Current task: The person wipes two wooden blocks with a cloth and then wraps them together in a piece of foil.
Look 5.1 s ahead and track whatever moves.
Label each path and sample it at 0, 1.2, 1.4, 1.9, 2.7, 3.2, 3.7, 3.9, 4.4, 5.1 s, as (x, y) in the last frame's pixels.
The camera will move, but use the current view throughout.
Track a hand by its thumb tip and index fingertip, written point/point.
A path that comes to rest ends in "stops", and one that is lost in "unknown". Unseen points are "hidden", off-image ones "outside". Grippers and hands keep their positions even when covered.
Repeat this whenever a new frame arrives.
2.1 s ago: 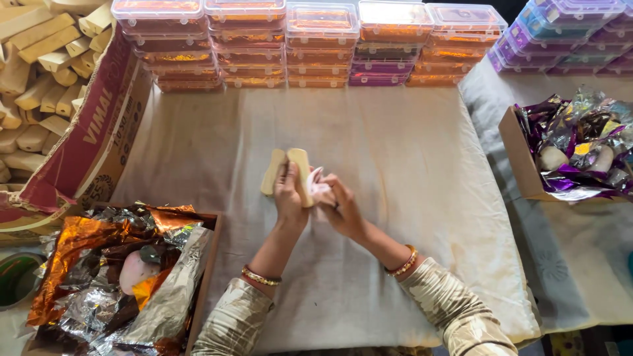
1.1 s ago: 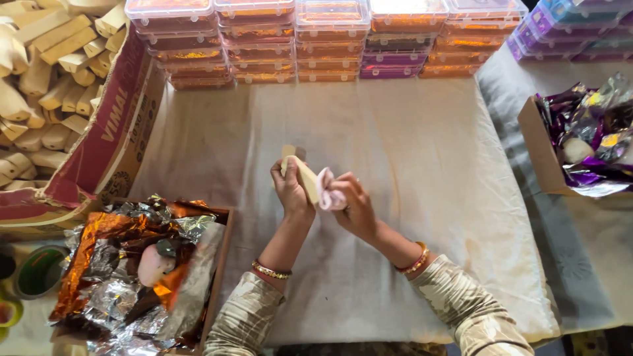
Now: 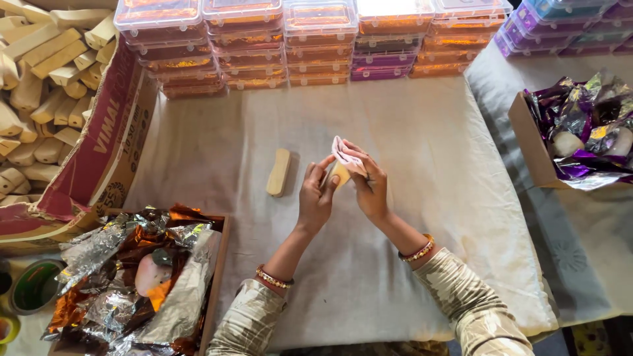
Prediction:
pale wooden block: (339, 175) (301, 164) (319, 170) (300, 163) (328, 197) (299, 164) (338, 190) (312, 176) (342, 191) (336, 194)
pink wiping cloth: (347, 156) (329, 183) (354, 161) (308, 202) (326, 176) (308, 206) (347, 158) (328, 172) (346, 163) (337, 168)
left hand: (337, 176)/(334, 157) (302, 168)/(284, 144) (317, 174)/(306, 163) (294, 164)/(288, 144) (317, 174)/(330, 159) (288, 162)/(295, 144) (337, 178)/(336, 159) (305, 166)/(304, 149) (349, 186)/(342, 160) (332, 177)/(342, 170)
right hand: (351, 167)/(345, 151) (323, 195)/(321, 178) (345, 171)/(346, 157) (313, 205)/(298, 192) (326, 189)/(318, 165) (311, 218)/(293, 197) (347, 168)/(342, 147) (330, 193)/(327, 164) (344, 176)/(344, 149) (341, 175)/(338, 153)

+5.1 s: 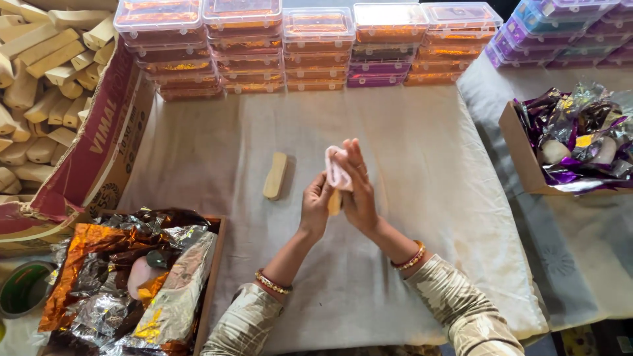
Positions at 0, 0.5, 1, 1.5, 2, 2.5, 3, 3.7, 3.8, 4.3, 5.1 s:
pale wooden block: (334, 196) (298, 166) (324, 186) (290, 175) (339, 185) (300, 170) (331, 198) (323, 180) (324, 179) (315, 183) (343, 186)
pink wiping cloth: (337, 169) (306, 200) (340, 163) (299, 216) (358, 163) (308, 214) (331, 174) (322, 182) (343, 162) (318, 185) (352, 166)
left hand: (332, 179)/(341, 172) (287, 165)/(285, 146) (323, 171)/(324, 152) (278, 169)/(281, 157) (332, 180)/(330, 169) (283, 164)/(294, 151) (327, 179)/(337, 166) (313, 173)/(324, 159) (310, 169)/(324, 158) (304, 168)/(313, 159) (348, 186)/(345, 166)
right hand: (341, 176)/(339, 155) (315, 208)/(300, 188) (340, 179)/(341, 154) (310, 217)/(293, 206) (363, 169)/(353, 148) (313, 220)/(297, 213) (340, 177)/(328, 161) (334, 186)/(318, 168) (355, 170)/(338, 145) (326, 194)/(317, 170) (352, 175)/(347, 152)

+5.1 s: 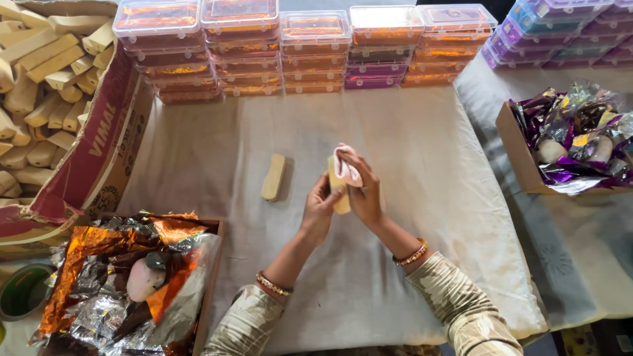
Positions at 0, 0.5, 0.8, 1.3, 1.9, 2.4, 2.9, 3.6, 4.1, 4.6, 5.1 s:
pale wooden block: (338, 187) (311, 164) (314, 176) (327, 198) (304, 169) (302, 174) (314, 174) (309, 169) (293, 174) (316, 174) (299, 172)
pink wiping cloth: (346, 167) (312, 203) (341, 173) (333, 176) (310, 199) (321, 193) (349, 160) (318, 197) (309, 211) (354, 171) (316, 207)
left hand: (343, 187)/(340, 167) (305, 177)/(312, 161) (305, 174)/(317, 160) (325, 180)/(337, 173) (296, 171)/(310, 173) (290, 169)/(303, 162) (312, 174)/(301, 166) (301, 173)/(301, 153) (281, 165)/(277, 159) (310, 173)/(301, 162) (295, 169)/(285, 153)
right hand: (347, 176)/(341, 153) (319, 204)/(298, 185) (343, 175)/(340, 158) (334, 182)/(338, 174) (318, 205)/(313, 196) (316, 202)/(321, 188) (339, 170)/(347, 157) (318, 205)/(319, 192) (306, 218)/(308, 206) (352, 175)/(356, 167) (318, 211)/(315, 200)

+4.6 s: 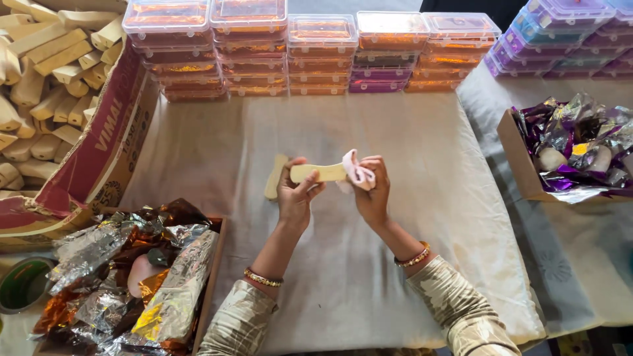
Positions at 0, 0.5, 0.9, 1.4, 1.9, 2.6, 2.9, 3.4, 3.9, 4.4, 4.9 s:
pale wooden block: (319, 173) (303, 171) (313, 172) (322, 169) (314, 171) (307, 171) (332, 194) (315, 188) (317, 190) stops
pink wiping cloth: (357, 171) (318, 206) (316, 207) (326, 194) (324, 194) (312, 214) (344, 170) (349, 178) stops
left hand: (313, 172)/(305, 161) (299, 168)/(290, 152) (301, 170)/(315, 158) (310, 173)/(326, 173) (301, 171)/(312, 160) (292, 166)/(308, 167) (324, 176)/(340, 168) (316, 175)/(314, 168) stops
right hand: (356, 175)/(360, 167) (320, 210)/(318, 199) (322, 210)/(317, 201) (333, 200)/(329, 190) (330, 201)/(328, 190) (319, 217)/(312, 210) (350, 179)/(350, 168) (360, 172)/(365, 151) (523, 272)/(536, 275) (520, 276)/(532, 286) (530, 280)/(545, 283)

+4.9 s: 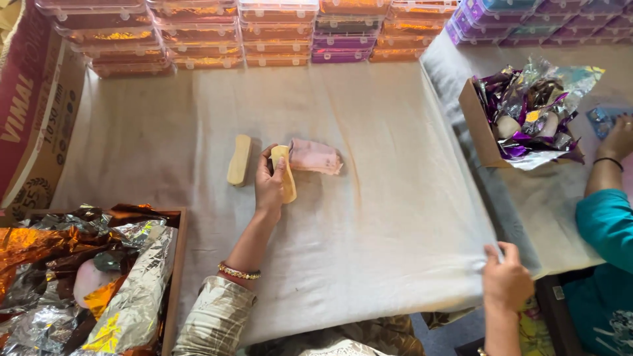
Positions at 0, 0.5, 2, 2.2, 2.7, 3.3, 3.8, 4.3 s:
pale wooden block: (284, 174) (296, 177) (284, 160) (300, 179) (253, 160) (273, 148) (298, 167) (294, 166)
pink wiping cloth: (315, 157) (315, 157) (286, 179) (312, 151) (277, 181) (276, 181) (318, 143) (314, 149)
left hand: (282, 158)/(278, 145) (297, 161)/(289, 147) (279, 156)/(282, 137) (298, 159)/(307, 142) (233, 151)/(231, 146) (270, 161)/(273, 156) (299, 161)/(301, 150) (289, 158)/(301, 155)
right hand: (487, 245)/(499, 246) (434, 218)/(446, 194) (291, 191)/(287, 175) (310, 159)/(312, 146) (280, 192)/(277, 177) (285, 195)/(274, 176) (314, 151)/(317, 141) (310, 159)/(317, 145)

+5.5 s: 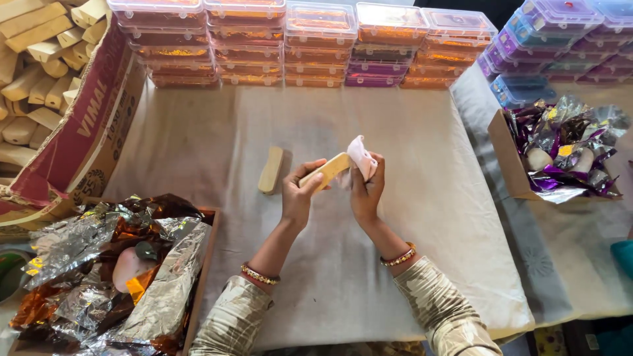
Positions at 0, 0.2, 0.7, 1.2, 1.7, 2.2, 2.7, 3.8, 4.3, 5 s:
pale wooden block: (324, 173) (327, 183) (324, 187) (302, 165) (317, 177) (332, 188) (273, 163) (319, 173) (319, 170) (307, 174)
pale wooden block: (270, 169) (270, 169) (270, 169) (270, 169) (270, 169) (270, 169) (270, 169) (279, 162) (311, 173) (303, 178)
pink wiping cloth: (361, 158) (344, 168) (325, 181) (309, 199) (336, 175) (356, 165) (305, 197) (353, 167) stops
left hand: (321, 174)/(324, 161) (330, 177)/(327, 155) (317, 171)/(325, 153) (292, 161)/(291, 143) (322, 169)/(314, 148) (332, 176)/(338, 163) (255, 151)/(268, 141) (282, 177)/(267, 149) (308, 177)/(306, 162) (278, 179)/(292, 153)
right hand: (357, 165)/(363, 157) (339, 174)/(347, 166) (328, 190)/(326, 175) (311, 208)/(305, 196) (326, 182)/(333, 170) (348, 173)/(356, 160) (311, 201)/(303, 191) (317, 180)/(321, 158) (316, 184)/(325, 161) (319, 195)/(315, 164)

